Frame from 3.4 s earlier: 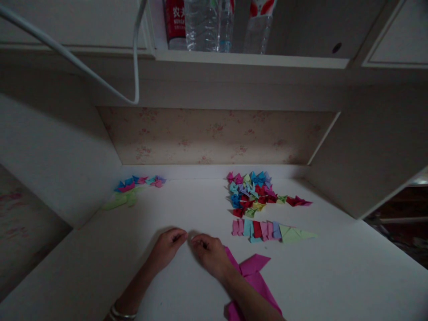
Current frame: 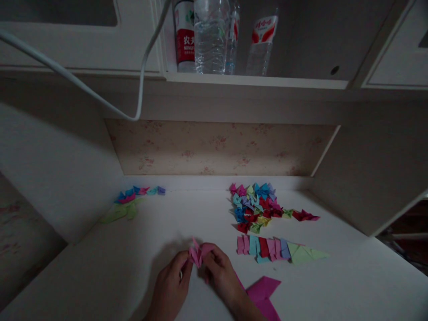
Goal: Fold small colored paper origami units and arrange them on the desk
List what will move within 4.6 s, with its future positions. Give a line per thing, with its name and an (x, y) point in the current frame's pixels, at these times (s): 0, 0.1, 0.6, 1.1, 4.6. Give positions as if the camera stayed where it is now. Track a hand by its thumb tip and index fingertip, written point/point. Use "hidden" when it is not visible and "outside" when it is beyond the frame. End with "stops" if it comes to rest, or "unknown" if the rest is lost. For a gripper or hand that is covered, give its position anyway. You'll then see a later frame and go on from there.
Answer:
pink origami crane: (195, 254) (197, 256) (200, 253) (194, 250) (279, 194)
left hand: (191, 262)/(195, 259) (191, 263)/(195, 258) (189, 256)/(194, 253) (191, 253)/(192, 251) (274, 190)/(274, 191)
right hand: (203, 253)/(198, 256) (201, 257)/(197, 253) (203, 254)/(199, 250) (210, 239)/(209, 235) (227, 271)/(224, 274)

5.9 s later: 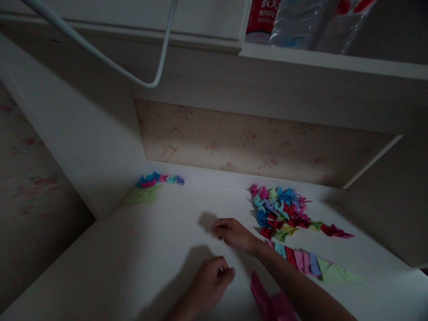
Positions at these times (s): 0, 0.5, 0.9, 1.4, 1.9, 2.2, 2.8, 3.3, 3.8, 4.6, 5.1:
lavender origami boat: (180, 180) (180, 180) (192, 191) (213, 210) (231, 250) (232, 248) (231, 248) (231, 248) (233, 251) (309, 239) (297, 241)
right hand: (215, 228)/(212, 234) (179, 193)/(180, 187) unknown

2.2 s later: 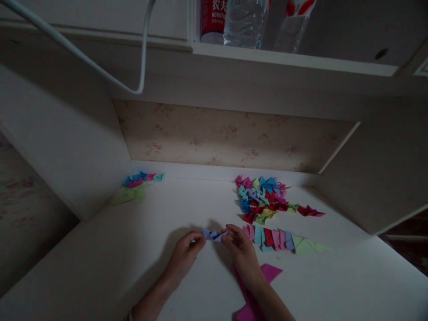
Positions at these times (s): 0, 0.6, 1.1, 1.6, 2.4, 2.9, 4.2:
lavender origami boat: (215, 235) (214, 235) (214, 235) (215, 237) (282, 220) (275, 224) (275, 223)
left hand: (209, 238)/(208, 242) (208, 238)/(207, 242) (209, 239)/(208, 241) (210, 240)/(210, 241) (211, 243)/(212, 247) (210, 243)/(210, 248) (210, 245)/(214, 250)
right hand: (226, 238)/(227, 228) (222, 239)/(219, 243) (223, 238)/(221, 240) (227, 234)/(224, 233) (292, 220)/(289, 222) (285, 221)/(282, 223) (208, 241)/(205, 248)

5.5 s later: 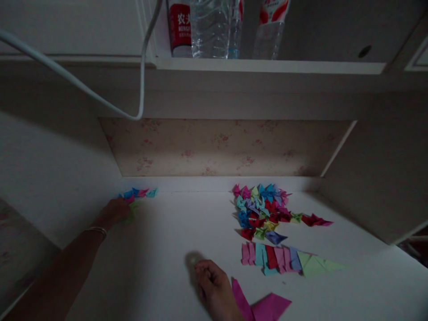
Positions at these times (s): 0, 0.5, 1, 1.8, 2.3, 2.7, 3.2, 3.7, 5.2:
magenta origami boat: (130, 200) (139, 205) (154, 215) (207, 266) (205, 262) (203, 261) stops
right hand: (197, 268)/(194, 274) (196, 265)/(194, 272) (197, 267)/(195, 271) (210, 260)/(202, 257) (216, 258)/(212, 250) (215, 258)/(214, 258) (211, 262)/(207, 262) (212, 260)/(209, 259) (214, 256)/(211, 259)

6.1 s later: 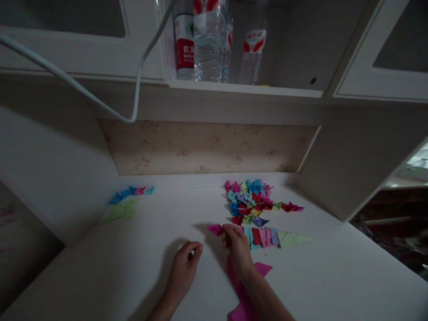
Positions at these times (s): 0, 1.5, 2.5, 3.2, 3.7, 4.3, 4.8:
magenta origami boat: (215, 229) (269, 213) stops
light blue origami boat: (149, 191) (149, 191) (149, 191) (149, 191) (149, 191) (158, 190) (197, 230)
left hand: (202, 245)/(205, 246) (206, 251)/(208, 257) (201, 256)/(207, 260) (153, 198)/(154, 197) (148, 197)/(150, 193) (153, 194)/(157, 194) (193, 237)/(196, 234)
right hand: (225, 225)/(224, 231) (272, 205)/(273, 206) (200, 242)/(198, 243) (201, 242)/(196, 248) (202, 242)/(198, 247) (201, 243)/(197, 246) (208, 234)/(204, 236)

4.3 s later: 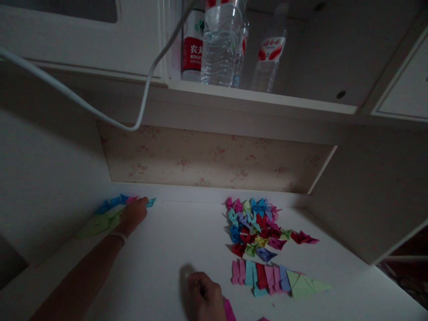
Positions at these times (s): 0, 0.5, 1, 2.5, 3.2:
light blue origami boat: (150, 202) (189, 261) (190, 280) (191, 271) (186, 271)
left hand: (145, 207)/(149, 206) (182, 273)/(187, 267) (184, 286)/(185, 271) (184, 278)/(184, 275) (180, 275)/(178, 283)
right hand: (192, 281)/(187, 286) (201, 271)/(196, 272) (199, 275)/(194, 281) (202, 271)/(195, 277) (196, 278)/(193, 288)

